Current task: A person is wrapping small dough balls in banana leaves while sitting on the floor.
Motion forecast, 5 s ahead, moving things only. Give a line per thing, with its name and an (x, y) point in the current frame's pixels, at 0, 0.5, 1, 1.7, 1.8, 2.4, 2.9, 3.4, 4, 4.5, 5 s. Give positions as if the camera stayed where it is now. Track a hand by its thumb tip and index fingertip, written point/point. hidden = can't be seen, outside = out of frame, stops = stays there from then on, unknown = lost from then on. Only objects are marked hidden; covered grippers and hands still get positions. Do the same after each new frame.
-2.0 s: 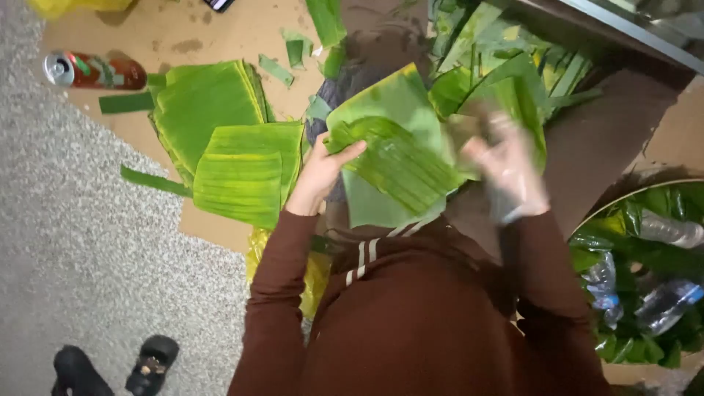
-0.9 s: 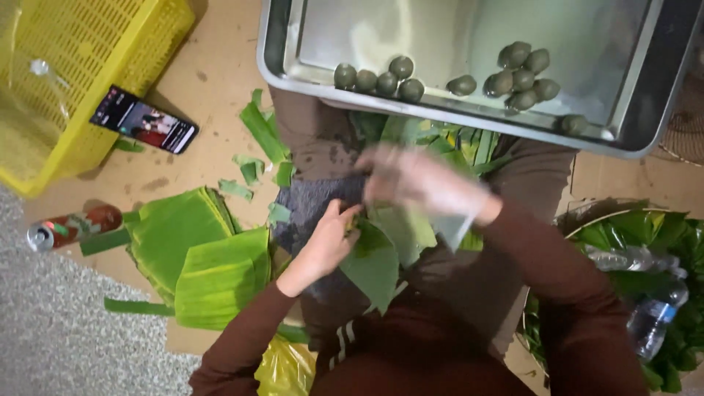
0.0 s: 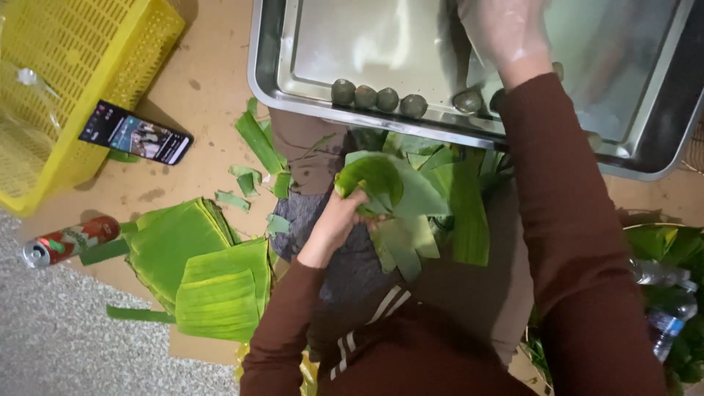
layered banana leaf wrapper: (380, 185) (379, 191) (397, 247) (393, 258) (393, 258) (375, 285) (397, 282) (416, 288) (412, 288) (411, 278) (422, 291)
dark green dough ball: (425, 85) (399, 194) (399, 251) hidden hidden hidden hidden hidden hidden hidden hidden
long banana leaf strip: (470, 209) (470, 209) (470, 209) (470, 209) (470, 209) (470, 209) (470, 209) (470, 209) (455, 205) (445, 211) (425, 196)
left hand: (365, 199)/(373, 179) (365, 209)/(371, 192) (364, 229)/(380, 243) (380, 268)/(387, 270) (377, 270)/(387, 272) (394, 281)/(388, 255) (396, 293)/(392, 254) (398, 300)/(408, 257) (419, 298)/(417, 253) (415, 280)/(423, 255) (434, 313)/(427, 284)
right hand: (459, 28)/(463, 13) (404, 194)/(395, 146) (433, 279)/(425, 224) (413, 290)/(433, 264) (404, 285)/(418, 271) (399, 294)/(403, 280) (403, 282)/(405, 261) (406, 288)/(410, 268) (423, 262)/(421, 263) (405, 328)/(409, 303) (420, 294)/(442, 274)

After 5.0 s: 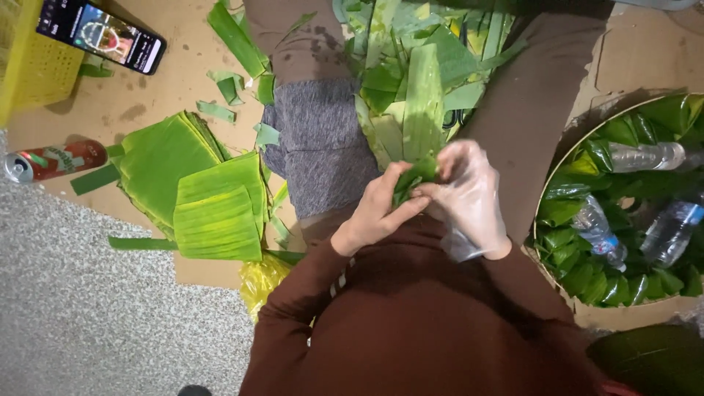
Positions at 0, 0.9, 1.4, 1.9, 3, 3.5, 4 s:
layered banana leaf wrapper: (414, 181) (469, 214) (679, 227) (629, 207) hidden hidden hidden
ribbed banana leaf wrapper: (216, 224) (216, 224) (216, 224) (216, 224) (190, 225) (183, 222) (195, 213)
long banana leaf strip: (422, 101) (422, 101) (422, 101) (422, 101) (392, 74) (384, 70) (383, 72)
left hand: (427, 202)/(418, 173) (447, 190)/(457, 192) (528, 217)/(532, 202) (518, 212)/(521, 203) (260, 234)/(216, 189) (232, 253)/(232, 219) (203, 203)/(163, 206)
right hand: (411, 186)/(434, 161) (483, 248)/(502, 207) (656, 219)/(691, 211) (642, 198)/(657, 200) (390, 130)/(392, 96) (397, 120)/(386, 96) (395, 127)/(391, 112)

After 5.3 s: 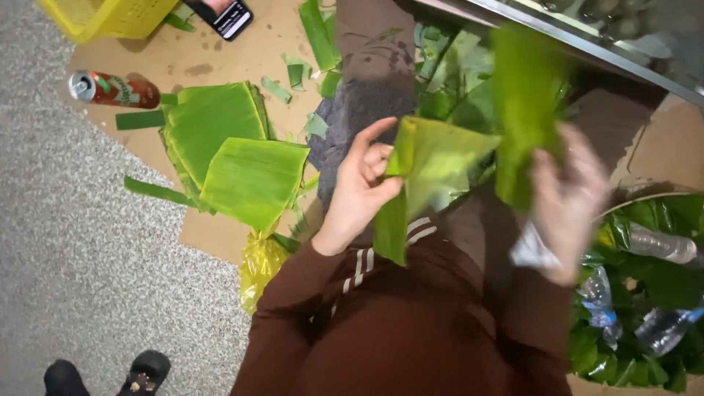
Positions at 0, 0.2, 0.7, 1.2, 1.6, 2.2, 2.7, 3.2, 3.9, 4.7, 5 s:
ribbed banana leaf wrapper: (429, 171) (415, 198) (365, 151) (388, 157) (407, 156) (377, 171) (386, 162) (386, 159) (377, 183) (370, 174) (403, 177)
torn bright green leaf strip: (526, 110) (512, 163) (459, 123) (485, 163) stops
dark green leaf piece: (501, 107) (501, 107) (501, 107) (501, 107) (477, 112) (419, 93) (367, 184) (377, 182) (365, 190) hidden hidden
left hand: (399, 188)/(390, 123) (379, 175)/(376, 131) (369, 162)/(344, 137) (377, 166)/(374, 140) (364, 169)/(352, 144) (332, 177)/(330, 157) (353, 161)/(342, 149) (361, 158)/(347, 145) (354, 173)/(345, 160) (364, 158)/(359, 144) (384, 181)/(407, 161)
right hand: (535, 162)/(556, 124) (524, 221)/(557, 198) (479, 155)/(497, 122) (477, 144)/(490, 125) (494, 134)/(492, 96) (427, 156)/(423, 130) (394, 202)/(374, 191) (398, 197)/(394, 179) (384, 187)/(390, 155) (397, 193)/(393, 180) (402, 196)/(396, 186)

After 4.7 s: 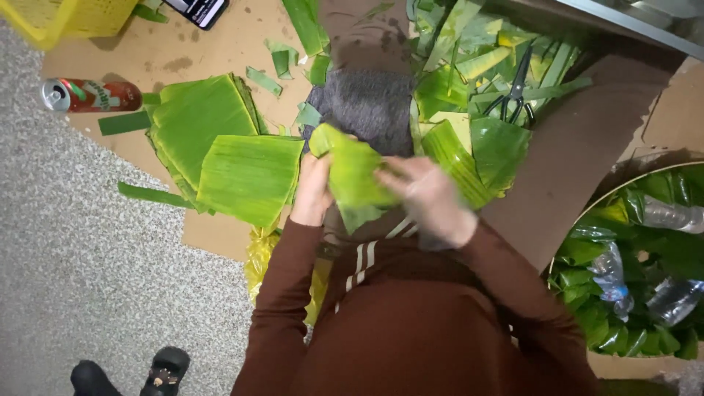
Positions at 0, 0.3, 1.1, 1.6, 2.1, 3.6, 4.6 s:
ribbed banana leaf wrapper: (352, 174) (386, 175) (417, 126) (441, 84) (437, 128) (461, 198) (455, 180)
dark green dough ball: hidden hidden outside outside (429, 124) hidden hidden
dark green leaf piece: hidden hidden (411, 110) (435, 74) (427, 119) hidden hidden
left hand: (348, 151)/(342, 136) (371, 177)/(393, 153) (396, 117)/(414, 83) (415, 91)/(423, 75) (413, 147)/(420, 110) (453, 242)/(461, 165) (451, 185)/(459, 159)
right hand: (387, 186)/(381, 173) (393, 187)/(385, 178) outside outside (517, 127)/(510, 77) (453, 198)/(465, 178) (487, 197)/(486, 179)

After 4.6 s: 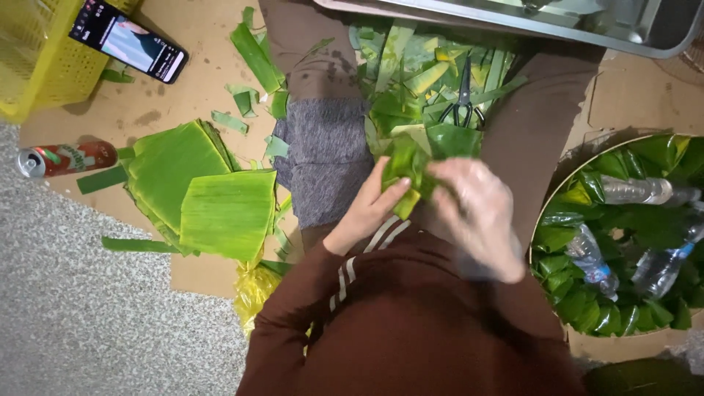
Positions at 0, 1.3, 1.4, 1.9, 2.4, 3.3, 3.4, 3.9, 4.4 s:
ribbed banana leaf wrapper: (407, 176) (445, 216) (470, 223) (634, 235) (616, 224) hidden hidden hidden hidden
smooth banana leaf wrapper: (228, 213) (228, 213) (228, 213) (228, 213) (228, 213) (225, 208) (222, 214) (234, 209) (192, 196)
torn bright green leaf strip: (448, 165) (448, 165) (448, 165) (448, 165) (448, 165) (402, 138) (398, 140) (442, 156) (438, 156)
left hand: (405, 181)/(411, 158) (441, 199)/(445, 197) (474, 212)/(471, 216) (439, 209)/(448, 195) (426, 201)/(434, 187) (251, 221)/(211, 189) (233, 216)/(190, 197) (199, 232)/(184, 237) (126, 218)/(110, 213)
right hand: (436, 187)/(430, 170) (432, 242)/(462, 202) (459, 233)/(482, 208) (623, 247)/(646, 237) (609, 230)/(625, 219) (407, 157)/(398, 144) (413, 155)/(407, 142) (449, 163)/(459, 140) (448, 170)/(452, 150)

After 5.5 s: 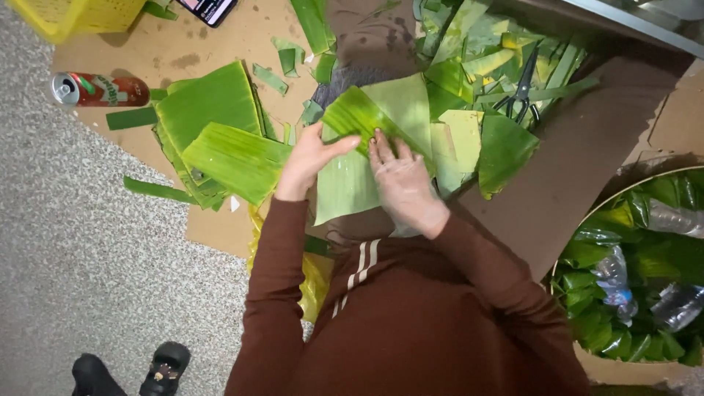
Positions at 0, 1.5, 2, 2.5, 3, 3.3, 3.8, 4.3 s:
smooth banana leaf wrapper: (368, 154) (396, 135) (451, 94) (451, 120) (460, 150) (440, 190) (466, 202) (481, 220)
dark green dough ball: hidden outside (463, 41) (448, 111) hidden hidden hidden hidden
left hand: (368, 139)/(338, 117) (378, 121)/(397, 93) (423, 91)/(431, 74) (418, 125)/(429, 110) (431, 163)/(440, 154) (441, 192)/(448, 179) (451, 216)/(453, 163) (451, 237)/(470, 171)
right hand: (378, 177)/(374, 146) outside outside (525, 80)/(520, 40) (468, 177)/(486, 173) (468, 193)/(467, 200) (447, 197)/(472, 172) (455, 210)/(466, 188)

